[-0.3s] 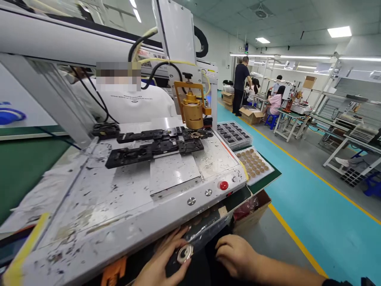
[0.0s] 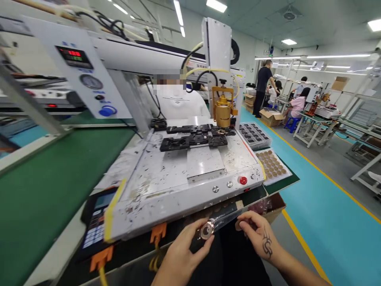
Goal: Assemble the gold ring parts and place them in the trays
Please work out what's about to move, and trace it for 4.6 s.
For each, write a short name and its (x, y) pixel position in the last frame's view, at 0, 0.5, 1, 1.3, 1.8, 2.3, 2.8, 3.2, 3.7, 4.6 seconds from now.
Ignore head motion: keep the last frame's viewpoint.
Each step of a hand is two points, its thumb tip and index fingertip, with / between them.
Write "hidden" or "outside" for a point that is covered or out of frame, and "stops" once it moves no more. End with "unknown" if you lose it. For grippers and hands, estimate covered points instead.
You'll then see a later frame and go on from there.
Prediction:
gold ring part (first): (207, 230) (185, 268) (178, 276) (182, 277) (184, 279) (187, 271) (174, 276) outside outside outside
small bronze disc (first): (239, 226) (210, 239) (204, 256) (183, 277) (180, 282) (184, 273) (171, 278) outside outside outside
left hand: (209, 236)/(208, 223) (181, 267)/(189, 246) (165, 284)/(180, 254) outside/(183, 254) outside/(185, 254) (182, 285)/(188, 256) outside/(168, 274) outside outside unknown
right hand: (239, 223)/(236, 222) (209, 234)/(214, 232) (205, 247)/(214, 252) (187, 266)/(197, 269) (187, 269)/(196, 273) (191, 266)/(199, 269) (173, 274)/(181, 271) outside outside outside

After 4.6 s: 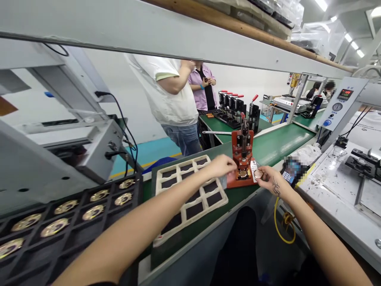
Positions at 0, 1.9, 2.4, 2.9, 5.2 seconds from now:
gold ring part (first): (261, 174) (244, 176) stops
gold ring part (fifth): (243, 172) (10, 252) outside outside outside
empty beige plastic tray: (189, 193) (189, 193) (189, 193) (189, 193) outside
left hand: (238, 164)/(235, 165) (29, 225)/(28, 226) unknown

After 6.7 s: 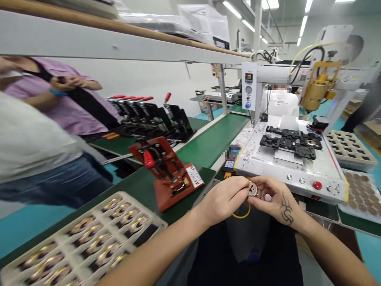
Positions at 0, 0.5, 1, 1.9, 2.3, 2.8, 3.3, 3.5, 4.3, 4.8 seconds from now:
gold ring part (second): (311, 137) (313, 140) (306, 140) (287, 138) (261, 175) (263, 202) (263, 201) (266, 202) (261, 203) (261, 206)
gold ring part (third): (253, 189) (326, 164) (347, 149) (310, 141) (303, 134) stops
small bronze disc (second): hidden hidden hidden hidden hidden hidden hidden hidden (280, 209) (268, 212)
left hand: (247, 196)/(253, 195) (308, 143)/(307, 138) (316, 145)/(309, 140) (284, 147)/(286, 139) (259, 182)/(261, 173) (263, 209)/(268, 201) (263, 209)/(267, 203) (267, 209)/(269, 203) (260, 201)/(264, 199) (259, 207)/(266, 201)
right hand: (246, 200)/(247, 185) (322, 170)/(323, 162) (336, 151)/(337, 148) (307, 140)/(306, 139) (338, 184)/(348, 188) (268, 198)/(266, 196) (269, 212)/(266, 215) (282, 215)/(281, 215) (281, 205)/(283, 207) (270, 208)/(274, 217)

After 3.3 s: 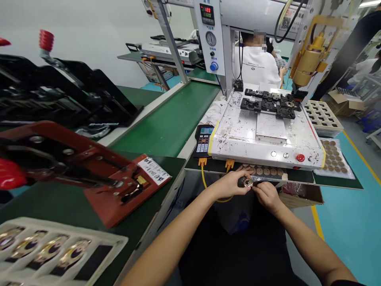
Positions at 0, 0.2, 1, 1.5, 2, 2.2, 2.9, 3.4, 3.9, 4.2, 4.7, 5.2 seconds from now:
gold ring part (second): (248, 183) (251, 183) (247, 190) (248, 195) (247, 197) (247, 197) (243, 191) (236, 195) (217, 201) (191, 189) (160, 179) (139, 175)
small bronze disc (second): hidden hidden (266, 188) (256, 196) (249, 197) (249, 197) (245, 191) (237, 194) (222, 197) (198, 185) (166, 176) (143, 174)
red-handled toggle press lever: (8, 174) (8, 174) (8, 174) (8, 174) (8, 174) (8, 174) (8, 174) (8, 174) (8, 174) (6, 188) outside outside
left hand: (248, 190)/(251, 182) (252, 188)/(253, 182) (246, 188)/(250, 182) (246, 195)/(252, 184) (247, 198)/(252, 186) (248, 199)/(252, 186) (240, 195)/(239, 180) (239, 200)/(239, 195) (220, 203)/(219, 193) (80, 176)/(67, 202) outside (134, 193)/(133, 185)
right hand: (254, 190)/(251, 193) (268, 191)/(266, 191) (268, 185)/(269, 185) (258, 193)/(262, 198) (254, 194)/(258, 201) (253, 193)/(258, 200) (247, 192)/(250, 193) (239, 196)/(240, 195) (229, 203)/(213, 190) (202, 194)/(192, 179) (165, 185)/(161, 172) (142, 182)/(140, 174)

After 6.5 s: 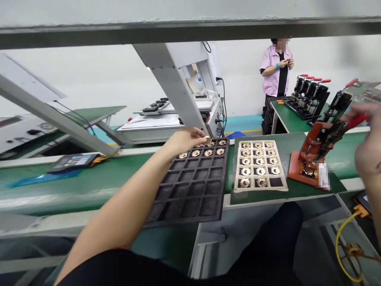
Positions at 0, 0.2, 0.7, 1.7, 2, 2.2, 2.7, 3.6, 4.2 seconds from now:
gold ring part (first): (206, 141) (212, 154) (220, 161) hidden hidden hidden hidden hidden hidden
gold ring part (fourth): (261, 183) (261, 183) (261, 183) outside outside hidden hidden hidden hidden
left hand: (211, 141)/(206, 139) (216, 154)/(212, 155) (247, 170)/(246, 171) outside outside unknown

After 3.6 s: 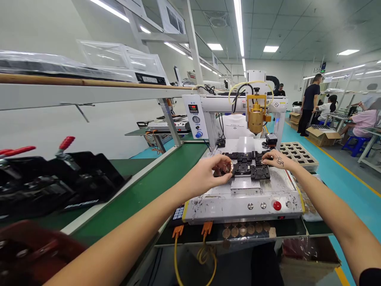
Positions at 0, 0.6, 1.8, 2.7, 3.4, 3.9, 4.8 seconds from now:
gold ring part (third): (227, 167) (210, 231) (227, 263) (220, 279) (220, 285) outside (210, 278)
gold ring part (fourth): (265, 158) (250, 160) stops
small bronze disc (third): hidden hidden (252, 261) (242, 272) outside outside (209, 278)
left hand: (231, 174)/(231, 167) (213, 241)/(214, 226) (229, 277)/(230, 263) (212, 279)/(223, 259) outside/(225, 264) outside/(227, 265) outside/(209, 283)
right hand: (263, 161)/(262, 162) (294, 199)/(302, 197) (251, 260)/(248, 260) (242, 264)/(249, 274) (224, 279)/outside (227, 277)/outside (207, 280)/(217, 281)

